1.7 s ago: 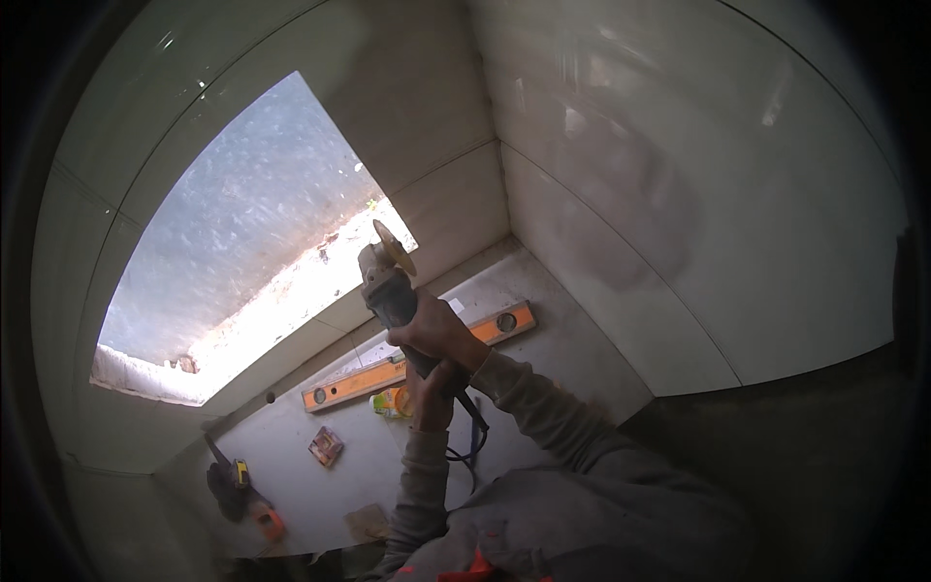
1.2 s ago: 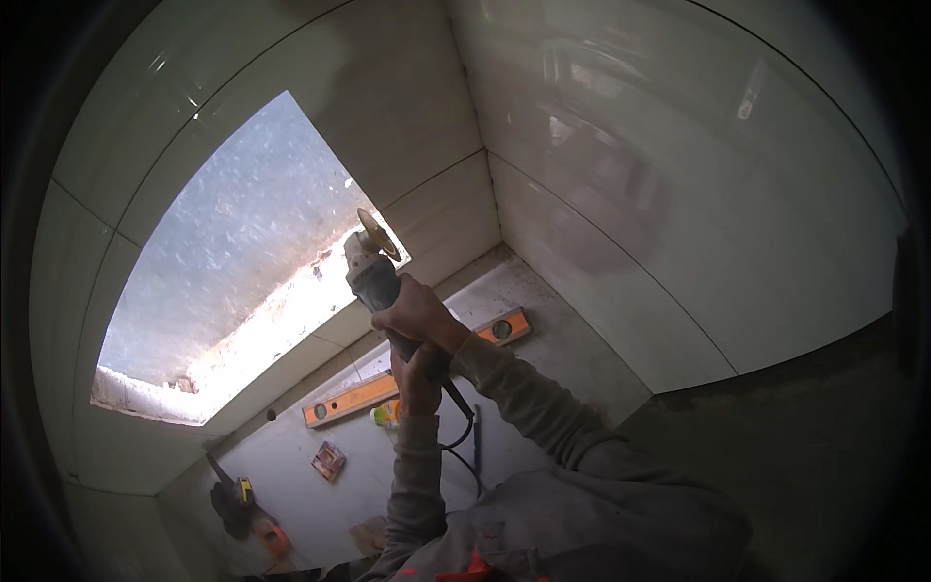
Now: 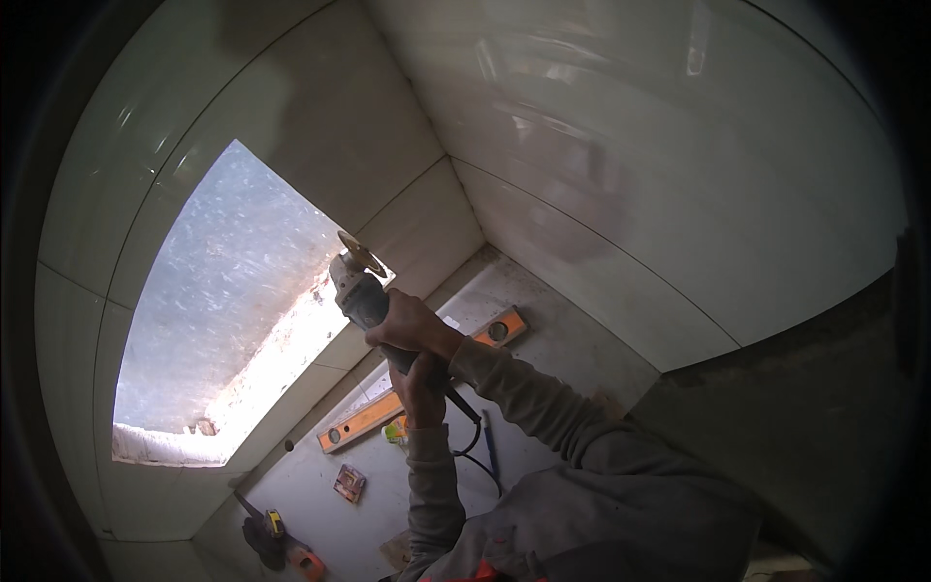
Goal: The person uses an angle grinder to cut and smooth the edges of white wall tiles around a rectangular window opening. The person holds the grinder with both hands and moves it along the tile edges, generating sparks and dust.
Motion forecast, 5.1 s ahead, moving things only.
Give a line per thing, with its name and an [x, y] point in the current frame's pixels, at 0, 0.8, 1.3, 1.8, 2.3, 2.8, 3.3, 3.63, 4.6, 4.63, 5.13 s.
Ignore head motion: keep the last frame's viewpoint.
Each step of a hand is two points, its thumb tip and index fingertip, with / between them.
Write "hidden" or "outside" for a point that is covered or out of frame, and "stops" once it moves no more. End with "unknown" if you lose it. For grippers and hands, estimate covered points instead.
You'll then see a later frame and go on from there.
corded angle grinder: [367, 303] [371, 306] [374, 308] [375, 308] [376, 309] [371, 305] [377, 305] [379, 307] stops
right hand: [371, 341]/[389, 308] [374, 342]/[393, 306] [376, 340]/[396, 308] [380, 342]/[399, 310] [381, 342]/[400, 310] [374, 340]/[394, 307] [382, 341]/[401, 311] [382, 342]/[400, 311] [384, 352]/[404, 326] stops

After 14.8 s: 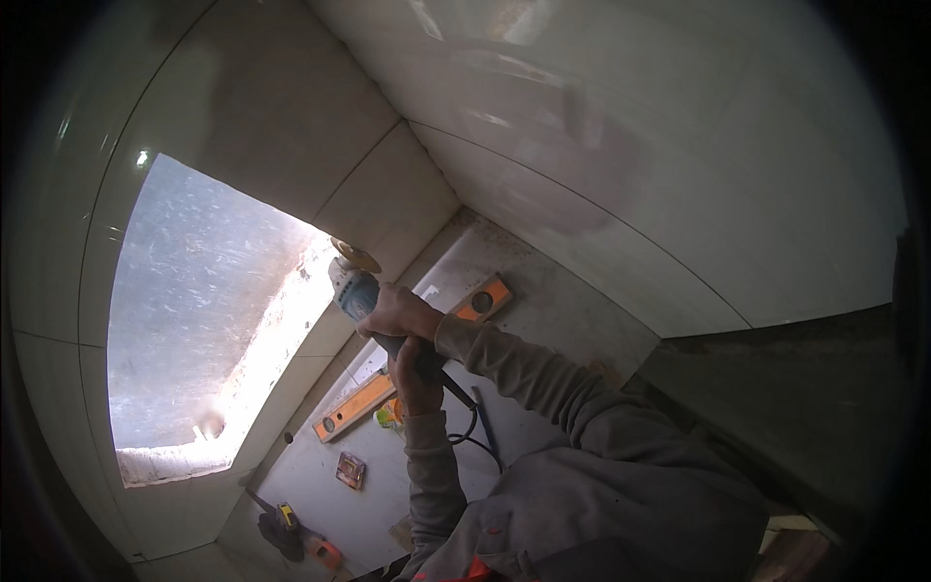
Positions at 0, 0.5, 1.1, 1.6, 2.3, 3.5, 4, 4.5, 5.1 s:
corded angle grinder: [361, 297] [353, 312] [364, 306] [380, 320] [421, 312] [423, 295] [415, 298] [413, 297] [403, 297]
left hand: [403, 339]/[415, 330] [408, 356]/[404, 334] [422, 352]/[415, 332] [444, 357]/[428, 338] [485, 343]/[448, 330] [474, 334]/[442, 320] [461, 342]/[435, 321] [462, 344]/[430, 321] [447, 346]/[421, 318]
right hand: [364, 332]/[385, 305] [361, 349]/[381, 310] [372, 343]/[391, 311] [386, 351]/[395, 321] [421, 345]/[418, 315] [417, 334]/[424, 309] [409, 335]/[420, 307] [407, 335]/[419, 307] [396, 335]/[410, 309]

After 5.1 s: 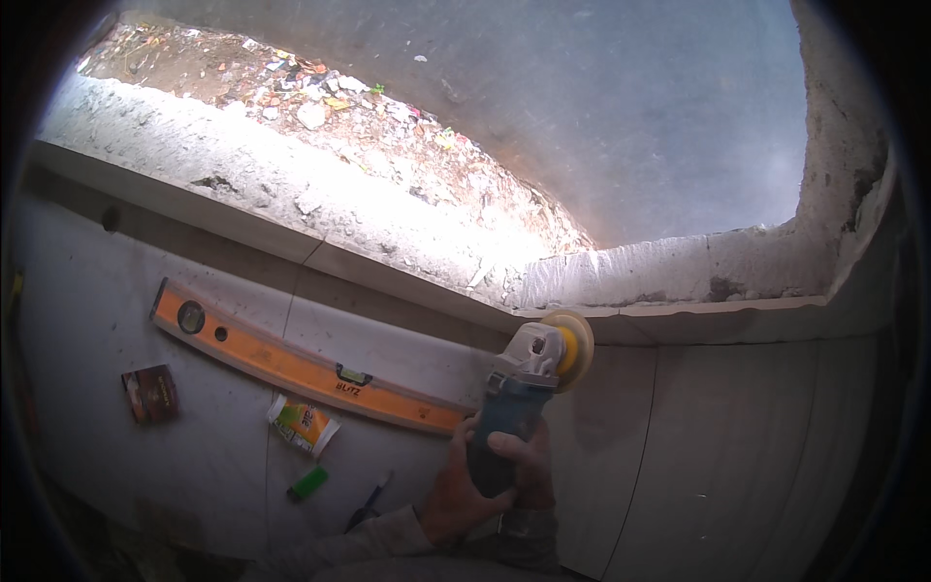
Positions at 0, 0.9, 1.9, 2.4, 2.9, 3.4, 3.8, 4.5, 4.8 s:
corded angle grinder: [514, 404] [506, 397] [541, 434] [420, 443] [456, 393] [456, 356] stops
left hand: [523, 492]/[479, 416] [515, 485]/[470, 414] [537, 514]/[503, 438] [452, 527]/[418, 485] [463, 487]/[444, 440] [457, 456]/[439, 408] [459, 453]/[441, 399] [463, 462]/[442, 403] [468, 462]/[446, 406]
right hand: [494, 438]/[490, 405] [486, 430]/[480, 403] [520, 472]/[508, 433] [399, 494]/[397, 436] [424, 430]/[424, 386] [425, 396]/[432, 358] [424, 391]/[434, 354] [420, 391]/[429, 355] [428, 397]/[437, 356]

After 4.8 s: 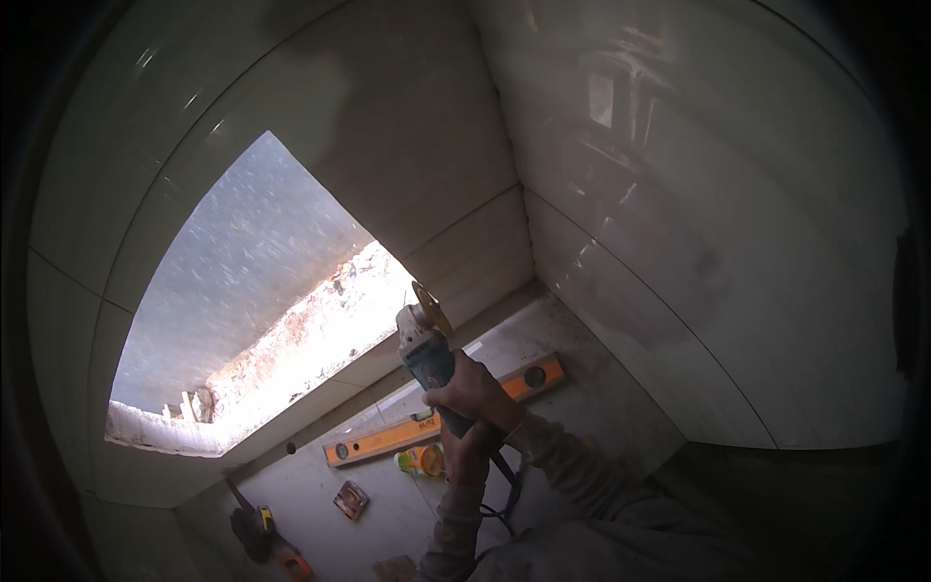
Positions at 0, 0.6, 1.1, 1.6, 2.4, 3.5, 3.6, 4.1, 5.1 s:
corded angle grinder: [429, 361] [433, 365] [434, 366] [431, 363] [428, 363] [431, 422] [435, 426] [426, 379] [404, 397]
left hand: [483, 420]/[467, 390] [481, 421]/[471, 395] [483, 424]/[470, 395] [485, 420]/[470, 393] [481, 423]/[467, 392] [497, 474]/[473, 443] [501, 483]/[479, 449] [478, 441]/[468, 409] [457, 446]/[430, 428]
right hand: [427, 398]/[449, 364] [430, 399]/[453, 367] [429, 400]/[452, 369] [430, 398]/[453, 368] [425, 399]/[449, 368] [434, 457]/[448, 420] [438, 462]/[450, 427] [424, 414]/[449, 384] [398, 410]/[398, 416]

